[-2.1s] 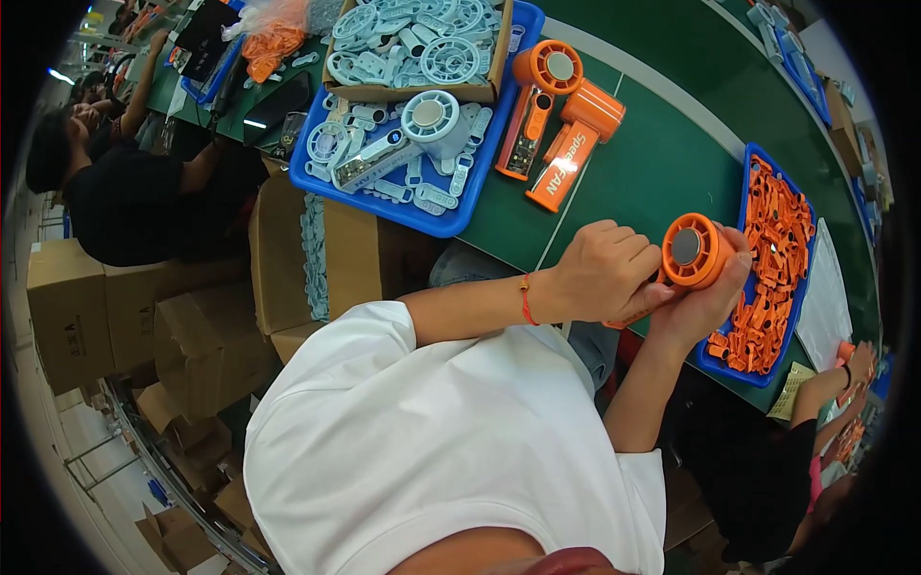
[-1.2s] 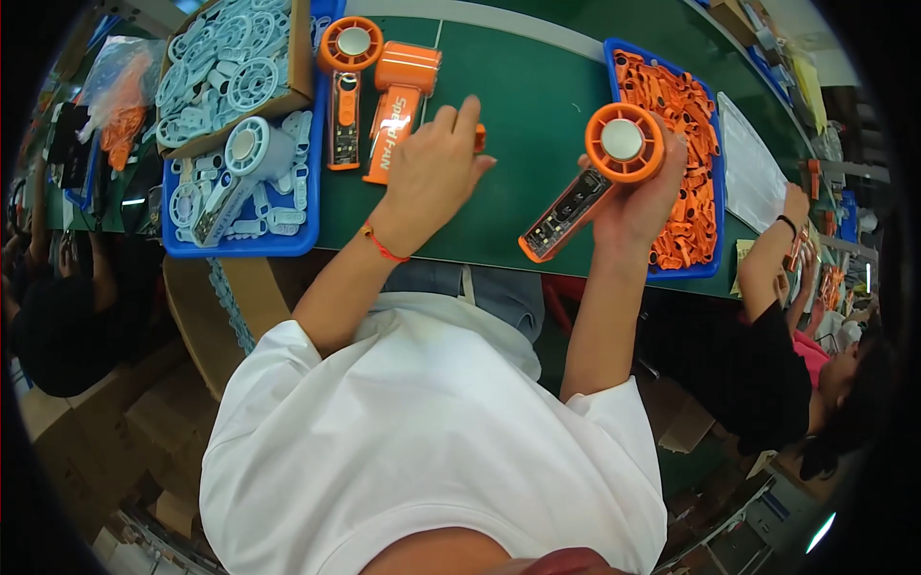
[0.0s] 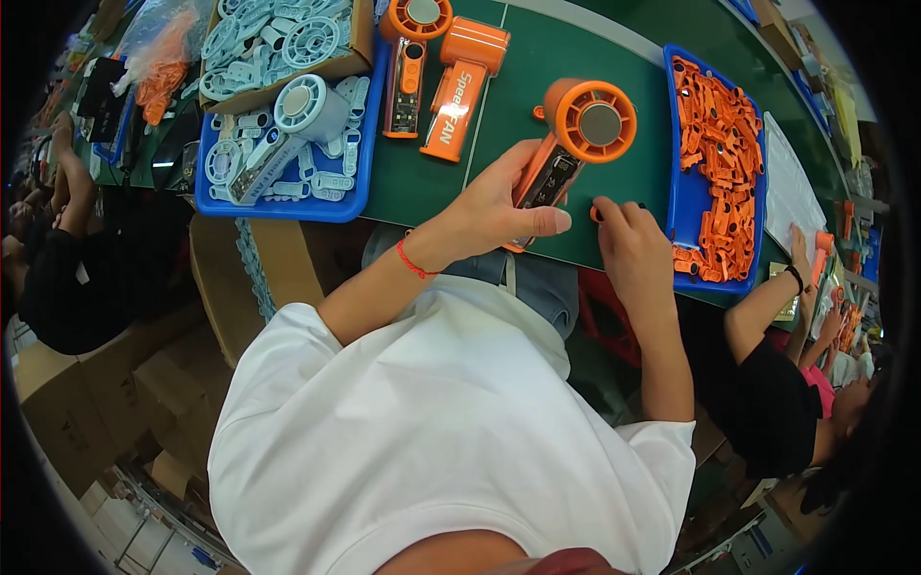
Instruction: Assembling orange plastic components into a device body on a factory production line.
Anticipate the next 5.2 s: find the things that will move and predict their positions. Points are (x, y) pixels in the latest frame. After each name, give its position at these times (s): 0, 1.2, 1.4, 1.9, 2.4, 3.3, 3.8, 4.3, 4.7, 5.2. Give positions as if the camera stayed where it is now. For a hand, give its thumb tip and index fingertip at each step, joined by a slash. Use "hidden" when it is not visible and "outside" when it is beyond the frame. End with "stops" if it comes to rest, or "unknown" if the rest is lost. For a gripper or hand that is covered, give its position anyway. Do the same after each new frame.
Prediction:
orange handheld fan body: (570, 151) (571, 146) (569, 145) (594, 152) (593, 141) (629, 195) (567, 195) stops
small orange button cover: (596, 214) (570, 188) (568, 187) hidden hidden hidden (564, 217) (563, 218) hidden hidden
left hand: (571, 220)/(564, 161) (564, 218)/(533, 132) (563, 218)/(537, 135) (584, 221)/(565, 145) (586, 222)/(567, 139) (561, 272)/(533, 274) (548, 217)/(559, 178) (550, 218)/(556, 179) (556, 212)/(556, 177) (555, 208)/(559, 180)
right hand: (605, 226)/(603, 201) (569, 188)/(581, 176) (570, 182)/(579, 181) (601, 198)/(597, 154) (617, 182)/(599, 150) (574, 195)/(590, 180) (570, 229)/(579, 177) (567, 223)/(574, 182) stops

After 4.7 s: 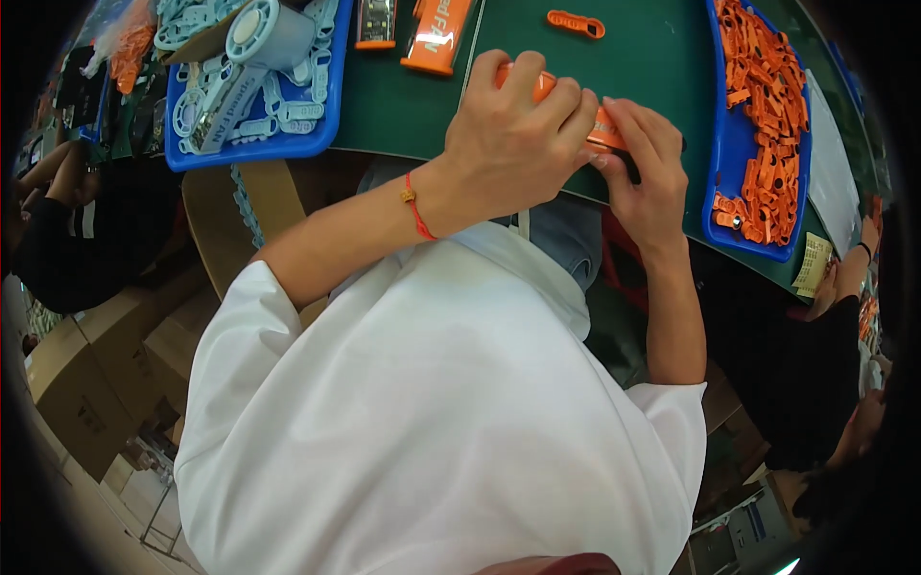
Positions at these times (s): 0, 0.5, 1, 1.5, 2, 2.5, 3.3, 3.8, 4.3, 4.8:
orange handheld fan body: (593, 122) (589, 120) (589, 133) (587, 124) (581, 132) (582, 122) (641, 90) (654, 109) (750, 133) (648, 62)
small orange button cover: hidden hidden hidden hidden hidden hidden (632, 132) (632, 125) (632, 117) (632, 110)
left hand: (579, 139)/(578, 97) (577, 134)/(582, 101) (558, 128)/(574, 97) (574, 141)/(577, 101) (578, 153)/(576, 103) (590, 137)/(579, 90) (596, 184)/(587, 82) (584, 147)/(587, 58) (557, 138)/(548, 134) (552, 129)/(541, 123)
right hand: (594, 149)/(607, 103) (586, 151)/(603, 101) (592, 149)/(600, 99) (599, 157)/(600, 96) (584, 158)/(594, 117) (595, 152)/(603, 106) (620, 141)/(613, 94) (648, 104)/(647, 52) (680, 93)/(699, 71) (580, 96)/(598, 76)

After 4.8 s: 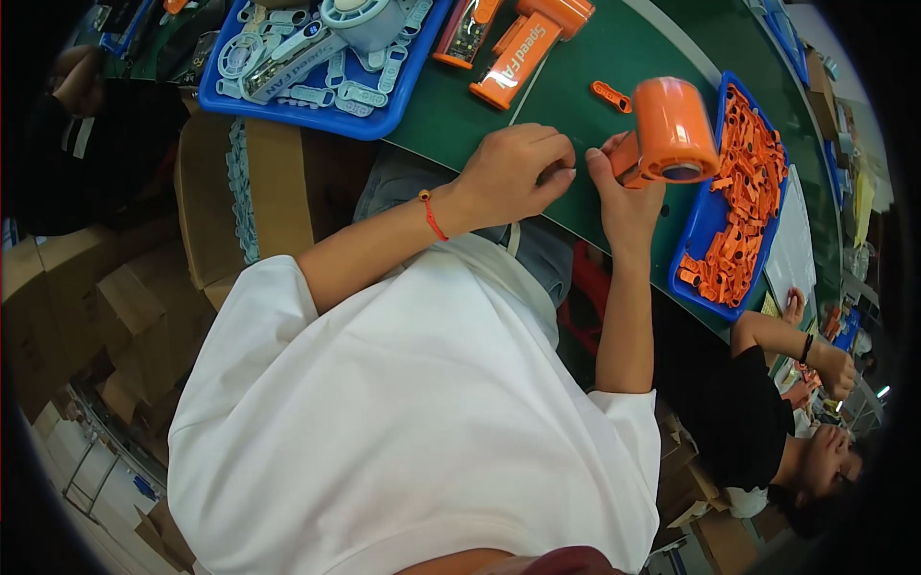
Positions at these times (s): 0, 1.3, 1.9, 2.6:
orange handheld fan body: (659, 141) (592, 168) (578, 191) (580, 190)
small orange button cover: (635, 175) (608, 224) (571, 211) hidden
left hand: (568, 175)/(561, 168) (555, 199)/(564, 190) (566, 213)/(579, 167) (568, 201)/(580, 172)
right hand: (597, 154)/(616, 141) (556, 260)/(574, 186) (573, 219)/(597, 181) (580, 215)/(599, 178)

